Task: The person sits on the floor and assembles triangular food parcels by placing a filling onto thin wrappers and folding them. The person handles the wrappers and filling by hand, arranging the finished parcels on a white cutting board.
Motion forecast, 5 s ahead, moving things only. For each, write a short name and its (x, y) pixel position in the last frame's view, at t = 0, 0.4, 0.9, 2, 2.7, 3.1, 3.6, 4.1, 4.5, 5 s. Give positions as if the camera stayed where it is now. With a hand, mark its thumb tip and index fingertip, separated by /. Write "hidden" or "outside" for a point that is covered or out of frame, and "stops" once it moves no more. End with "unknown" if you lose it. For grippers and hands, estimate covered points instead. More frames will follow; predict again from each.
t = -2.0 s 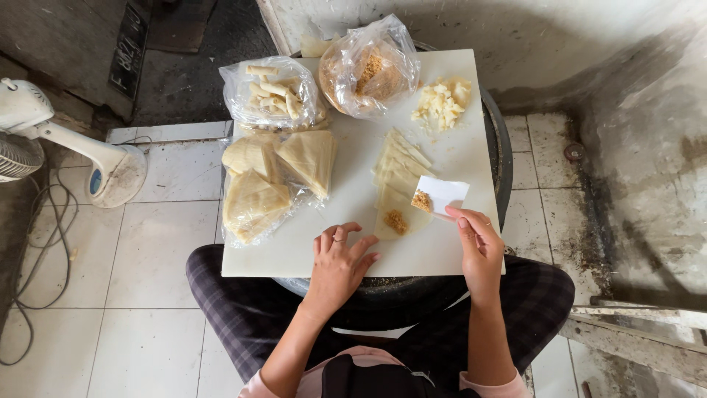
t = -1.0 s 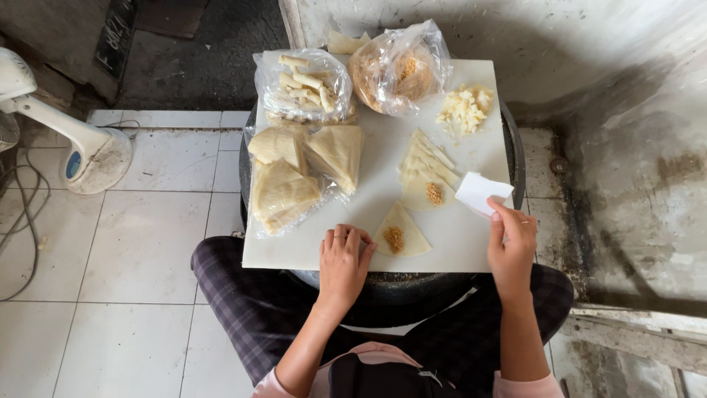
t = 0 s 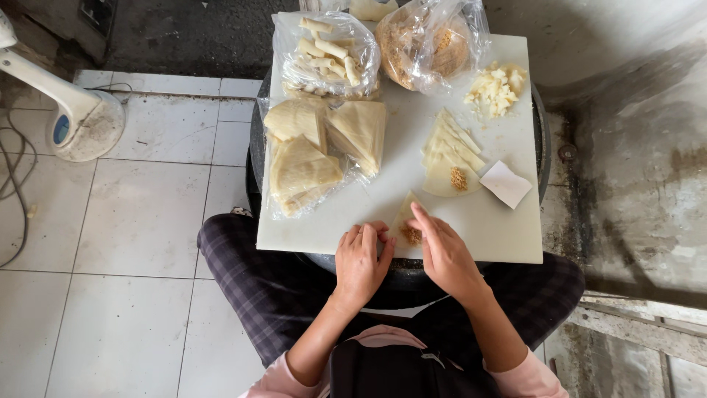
left hand: (391, 239)/(382, 229) (391, 239)/(383, 231) (394, 242)/(387, 227) (399, 248)/(403, 241) (394, 250)/(392, 225) (399, 238)/(396, 222) (400, 230)/(400, 222) (413, 231)/(409, 227) (411, 227)/(405, 225) (411, 230)/(401, 227)
right hand: (424, 235)/(416, 199) (430, 235)/(428, 200) (442, 242)/(460, 209) (428, 240)/(443, 211) (423, 241)/(426, 210) (422, 242)/(419, 206) (423, 239)/(435, 205) (426, 234)/(434, 205) (423, 243)/(424, 229) (427, 234)/(428, 228)

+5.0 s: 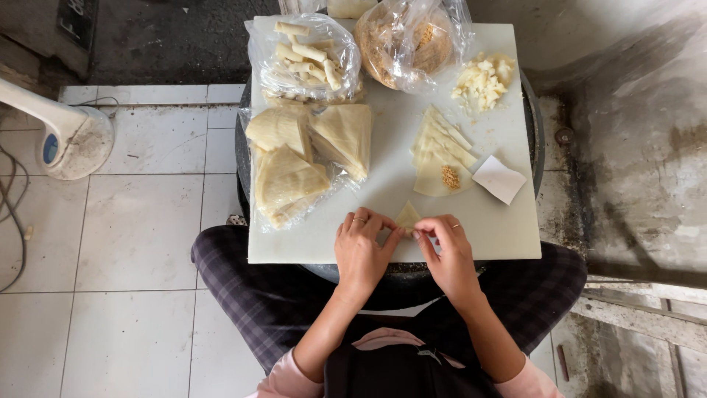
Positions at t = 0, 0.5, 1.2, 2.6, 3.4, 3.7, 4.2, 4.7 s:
thin triangular wrapper: (408, 219) (405, 216) (405, 204) hidden hidden hidden hidden hidden
thin triangular wrapper: (443, 175) (443, 175) (443, 175) (443, 175) (445, 164) (435, 183) (405, 220) (386, 220)
left hand: (400, 231)/(390, 229) (395, 228)/(392, 223) (375, 221)/(367, 209) (403, 212)/(390, 193) (414, 175)/(409, 170) (401, 192)/(397, 186) (381, 229)/(371, 217) (371, 224)/(363, 215)
right hand: (416, 233)/(417, 228) (413, 230)/(412, 225) (431, 219)/(413, 181) (474, 158)/(475, 152) (476, 165)/(469, 155) (477, 165)/(470, 156) (442, 205)/(452, 174) (411, 226)/(420, 190)

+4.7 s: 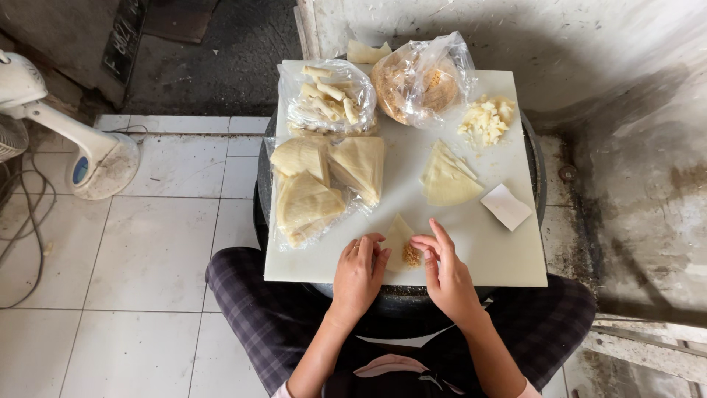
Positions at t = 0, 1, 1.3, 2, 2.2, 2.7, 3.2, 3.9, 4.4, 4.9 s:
left hand: (387, 250)/(380, 241) (384, 250)/(378, 241) (383, 250)/(380, 241) (382, 252)/(380, 244) (382, 252)/(379, 245) (389, 261)/(382, 244) (397, 278)/(390, 257) (395, 254)/(390, 252) (393, 254)/(386, 253) (397, 258)/(394, 249)
right hand: (425, 253)/(434, 219) (416, 255)/(421, 222) (410, 257)/(414, 224) (414, 253)/(418, 220) (425, 251)/(431, 223) (425, 259)/(431, 256) (417, 266)/(421, 246) (411, 255)/(412, 231) (410, 253)/(413, 240) (413, 252)/(411, 237)

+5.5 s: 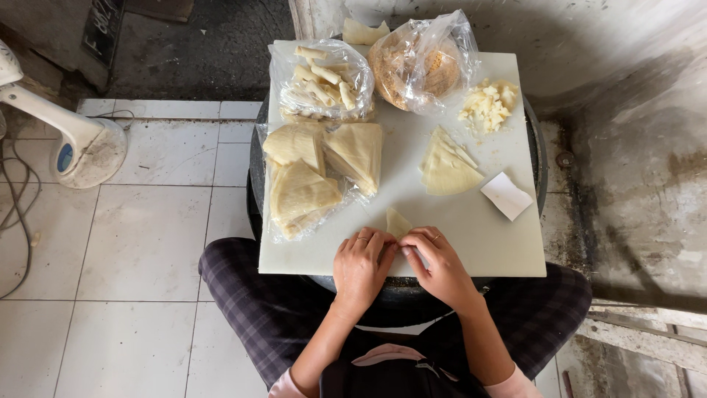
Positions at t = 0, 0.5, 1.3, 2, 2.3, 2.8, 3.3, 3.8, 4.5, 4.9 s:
thin triangular wrapper: (398, 228) (397, 227) (395, 224) (394, 231) (389, 225) (391, 220) (388, 210) (399, 212) (400, 232) hidden
left hand: (394, 244)/(388, 242) (394, 242)/(387, 242) (392, 240)/(384, 239) (385, 234)/(377, 229) (380, 232)/(372, 218) (381, 234)/(375, 219) (380, 235)/(373, 220) (391, 236)/(376, 210) (399, 237)/(389, 230) (348, 130)/(340, 120)
right hand: (406, 250)/(404, 242) (405, 240)/(406, 238) (404, 236)/(406, 234) (422, 260)/(404, 238) (408, 241)/(394, 207) (425, 233)/(404, 216) (408, 221)/(396, 195) (411, 217)/(416, 201) (416, 222)/(425, 200) (431, 216)/(441, 195)

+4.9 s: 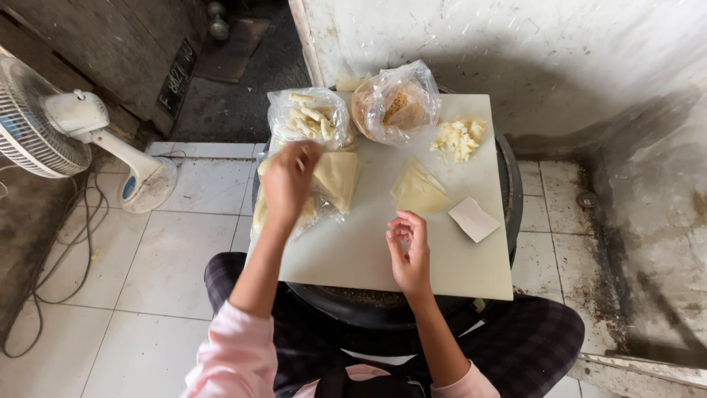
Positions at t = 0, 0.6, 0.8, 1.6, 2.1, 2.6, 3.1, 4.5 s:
thin triangular wrapper: hidden hidden hidden (392, 213) (411, 217) (471, 234) (398, 218) (402, 212)
left hand: (315, 155)/(310, 147) (380, 199)/(377, 189) (401, 225)/(401, 206) (372, 236)/(371, 217) (374, 240)/(371, 222) (373, 236)/(371, 214) (379, 225)/(370, 221) (361, 219)/(356, 205)
right hand: (389, 232)/(399, 214) (402, 230)/(415, 214) (412, 232)/(430, 217) (388, 238)/(390, 233) (426, 224)/(425, 221) (487, 241)/(484, 240) (405, 227)/(407, 223) (403, 227)/(407, 224)

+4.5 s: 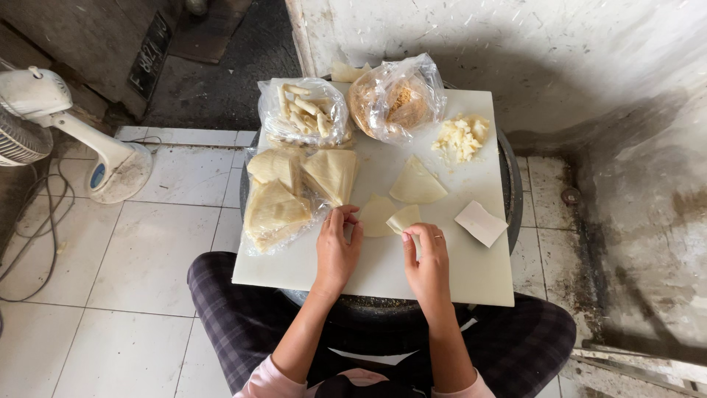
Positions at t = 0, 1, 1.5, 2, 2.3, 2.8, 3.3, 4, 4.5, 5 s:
white paper scoop: (481, 222) (472, 217) (450, 153) (402, 109) (417, 109) (433, 145) (426, 255) (430, 256) (430, 256) (416, 242)
thin triangular wrapper: (404, 219) (396, 252) stops
left hand: (359, 224)/(354, 210) (382, 258)/(365, 248) (382, 261)/(370, 252) (382, 264)/(370, 259) (380, 264)/(370, 264) (376, 262)/(368, 255) (367, 273)/(393, 247) (372, 270)/(399, 248) (377, 268)/(404, 248) (344, 258)/(358, 236)
right hand: (405, 234)/(409, 232) (478, 225)/(490, 209) (466, 155)/(475, 151) (409, 104)/(408, 101) (427, 110)/(430, 104) (446, 151)/(451, 143) (441, 254)/(440, 246) (444, 253)/(443, 246) (444, 251)/(444, 245) (431, 238)/(430, 232)

